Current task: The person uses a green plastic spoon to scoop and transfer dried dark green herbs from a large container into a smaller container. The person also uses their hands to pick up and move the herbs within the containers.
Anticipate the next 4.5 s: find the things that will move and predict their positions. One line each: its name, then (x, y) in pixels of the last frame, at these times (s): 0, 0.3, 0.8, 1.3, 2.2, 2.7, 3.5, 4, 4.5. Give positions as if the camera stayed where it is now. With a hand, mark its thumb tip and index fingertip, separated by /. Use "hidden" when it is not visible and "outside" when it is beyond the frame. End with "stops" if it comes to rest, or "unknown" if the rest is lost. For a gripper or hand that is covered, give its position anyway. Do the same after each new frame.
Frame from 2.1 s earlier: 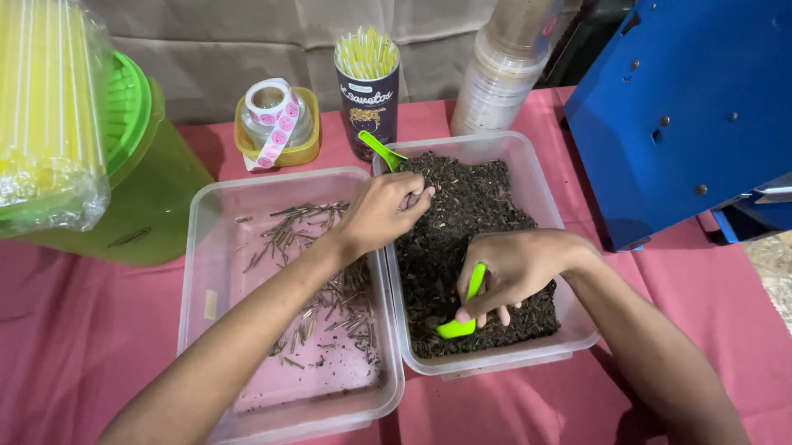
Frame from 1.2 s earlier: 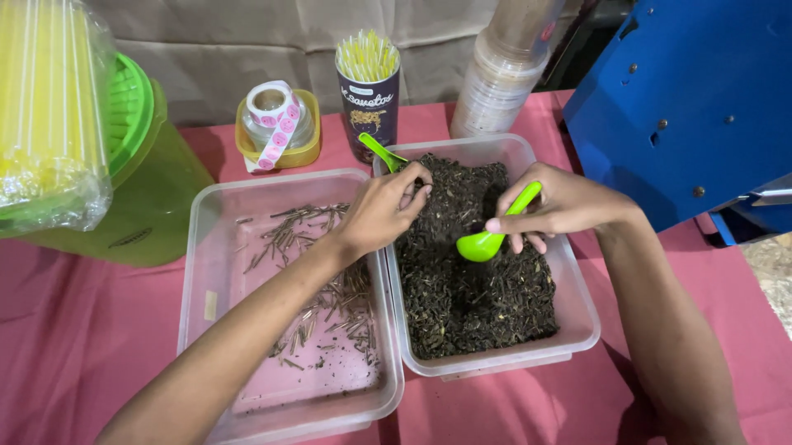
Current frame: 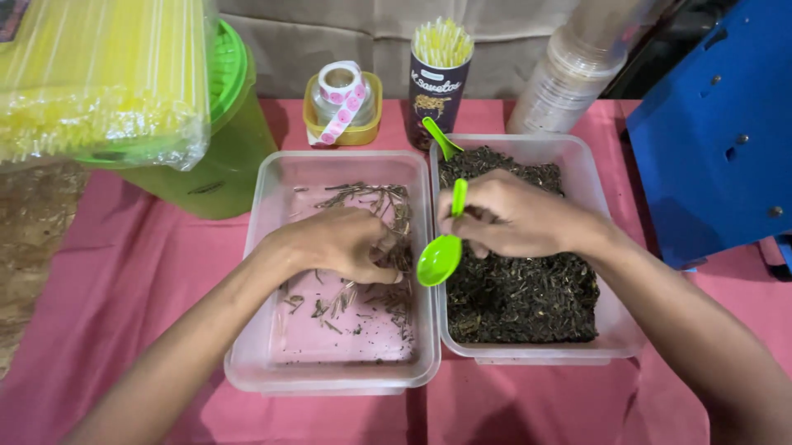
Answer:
green plastic spoon: (448, 241) (469, 211) (504, 176) (553, 175) (540, 160) (497, 155) (530, 144) (527, 149) (536, 146)
left hand: (392, 278)/(360, 267) (431, 209)/(392, 225) (440, 196)/(421, 208) (436, 197)/(439, 177) (450, 173)/(456, 183) (467, 154)/(463, 164) (470, 174)/(454, 178) stops
right hand: (446, 227)/(431, 234) (466, 204)/(467, 211) (501, 157)/(515, 169) (569, 166)/(555, 171) (548, 166)/(525, 151) (505, 162)/(482, 149) (524, 152)/(529, 152) (519, 150)/(517, 155) (537, 135)/(545, 134)

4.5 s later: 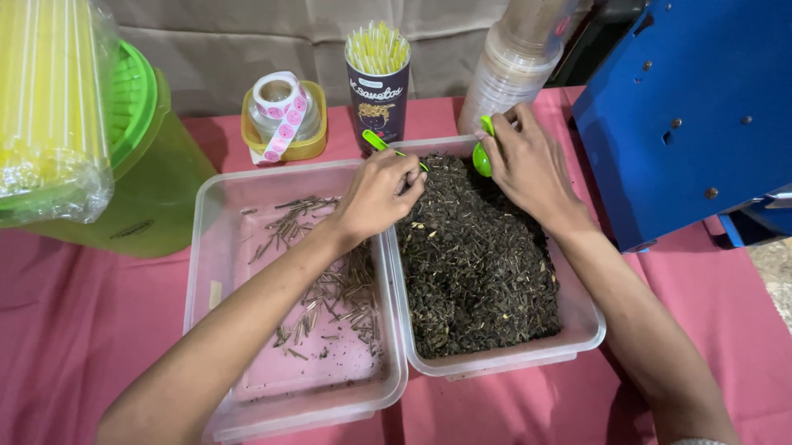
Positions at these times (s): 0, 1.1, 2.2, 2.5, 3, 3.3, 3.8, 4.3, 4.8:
green plastic spoon: (484, 148) (501, 126) (485, 155) (477, 158) (473, 149) (471, 149) (471, 151) (479, 152) (483, 265)
left hand: (423, 181)/(407, 187) (425, 181)/(405, 185) (428, 180)/(409, 184) (433, 173)/(436, 171) (423, 176)/(430, 173) (426, 184)/(433, 178) (427, 179)/(426, 177) (422, 173)/(435, 169) (421, 177)/(429, 171)
right hand: (483, 138)/(491, 136) (498, 127)/(492, 106) (475, 147)/(476, 134) (469, 147)/(470, 134) (477, 140)/(475, 131) (473, 142)/(471, 138) (472, 146)/(468, 144) (484, 140)/(494, 122) (485, 263)/(481, 268)

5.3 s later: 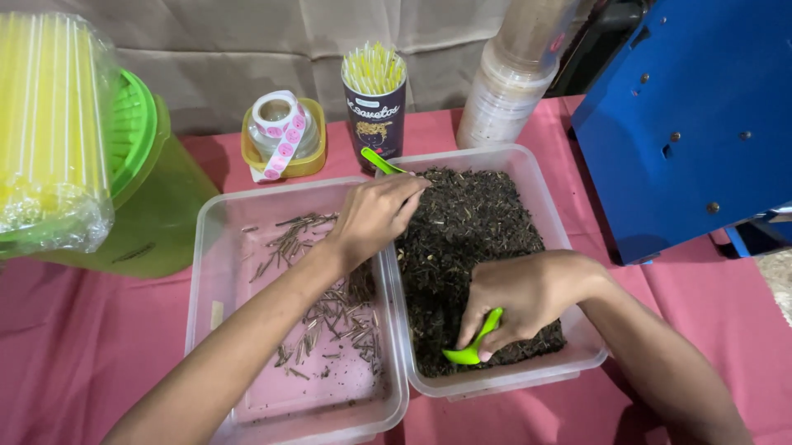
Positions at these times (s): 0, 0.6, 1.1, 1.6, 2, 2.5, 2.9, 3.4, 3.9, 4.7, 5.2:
green plastic spoon: (474, 345) (457, 341) (466, 274) (504, 237) (498, 334) (466, 283) (491, 268) (487, 248) (475, 240) (470, 214) (465, 211)
right hand: (482, 360)/(460, 357) (469, 333)/(463, 341) (484, 275)/(463, 277) (519, 241)/(497, 238) (506, 345)/(500, 334) (477, 291)/(470, 286) (504, 283)/(494, 273) (505, 252)/(494, 252) (504, 244)/(500, 246) (497, 225)/(493, 221) (491, 219)/(491, 221)

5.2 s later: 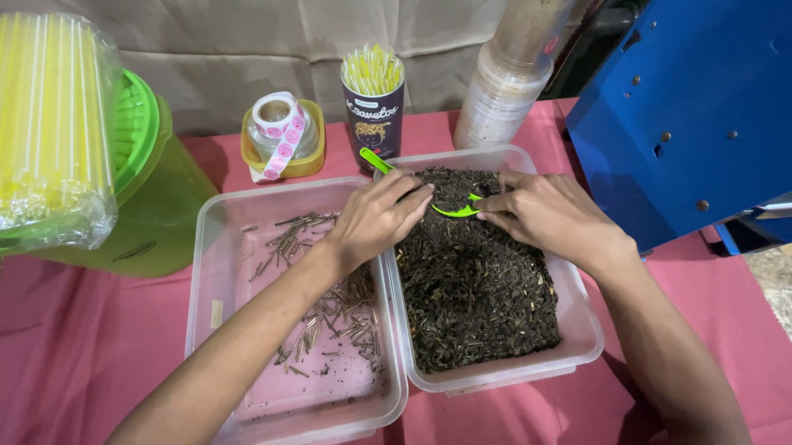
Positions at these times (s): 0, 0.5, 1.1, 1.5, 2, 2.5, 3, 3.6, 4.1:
green plastic spoon: (463, 209) (482, 192) (497, 164) (477, 183) (470, 187) (469, 188) (470, 186) (470, 188) (471, 181)
left hand: (424, 201)/(430, 193) (415, 198)/(425, 188) (418, 204)/(414, 199) (417, 203)/(407, 202) (423, 205)/(422, 196) (424, 204)/(423, 198) (421, 204)/(415, 202) stops
right hand: (488, 217)/(489, 219) (496, 199)/(500, 193) (503, 152)/(505, 150) (486, 170)/(489, 172) (479, 175)/(481, 180) (478, 175)/(480, 179) (482, 173)/(485, 179) (478, 175)/(481, 182) (484, 171)/(482, 177)

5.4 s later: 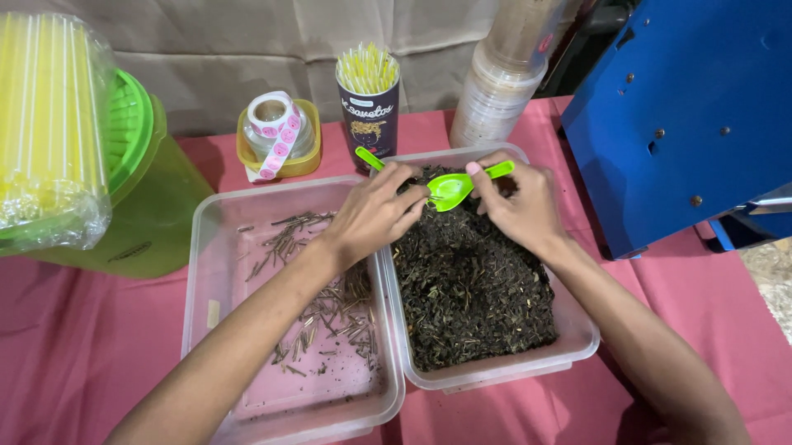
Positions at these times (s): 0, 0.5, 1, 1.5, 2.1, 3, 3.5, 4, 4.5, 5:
green plastic spoon: (465, 184) (463, 179) (460, 187) (438, 192) (368, 234) (484, 171) (487, 203) (507, 187) (503, 190) (498, 194)
thin dried herb stem: (434, 199) (428, 193) (427, 193) (405, 199) hidden hidden hidden hidden hidden hidden
left hand: (422, 202)/(424, 200) (421, 198)/(420, 196) (416, 204)/(409, 201) (398, 210)/(371, 206) (331, 258)/(316, 256) (422, 224)/(422, 219) (402, 199)/(412, 204) (417, 226)/(398, 225) (421, 218)/(414, 220) (417, 228)/(412, 218)
right hand: (476, 172)/(472, 176) (470, 178)/(461, 179) (473, 173)/(472, 176) (451, 175)/(447, 181) (374, 223)/(368, 224) (484, 158)/(495, 158) (479, 220)/(499, 221) (512, 175)/(521, 174) (503, 177)/(515, 178) (502, 183)/(497, 170)

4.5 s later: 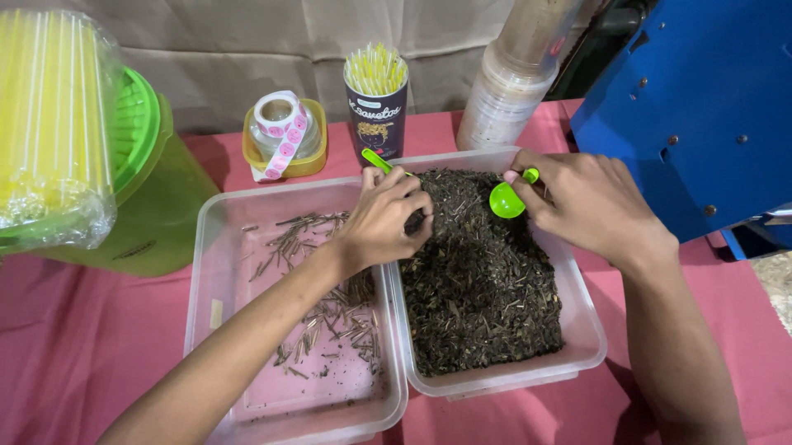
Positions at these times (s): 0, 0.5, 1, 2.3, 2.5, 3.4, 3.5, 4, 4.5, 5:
green plastic spoon: (512, 194) (507, 198) (508, 197) (525, 166) (517, 178) (515, 158) (512, 165) (522, 183) (519, 182) (499, 175)
left hand: (428, 220)/(420, 223) (424, 230)/(418, 220) (437, 225)/(430, 215) (431, 214)/(445, 207) (429, 214)/(441, 210) (433, 213)/(430, 214) (432, 213)/(430, 215) (433, 211)/(434, 214) (435, 212)/(434, 215) (432, 209)/(445, 203)
right hand: (513, 180)/(524, 182) (511, 187)/(507, 174) (512, 185)/(501, 166) (532, 160)/(536, 156) (526, 172)/(525, 171) (525, 169)/(517, 166) (520, 172)/(514, 171) (515, 194)/(540, 208) (501, 178)/(523, 202) (483, 165)/(489, 189)

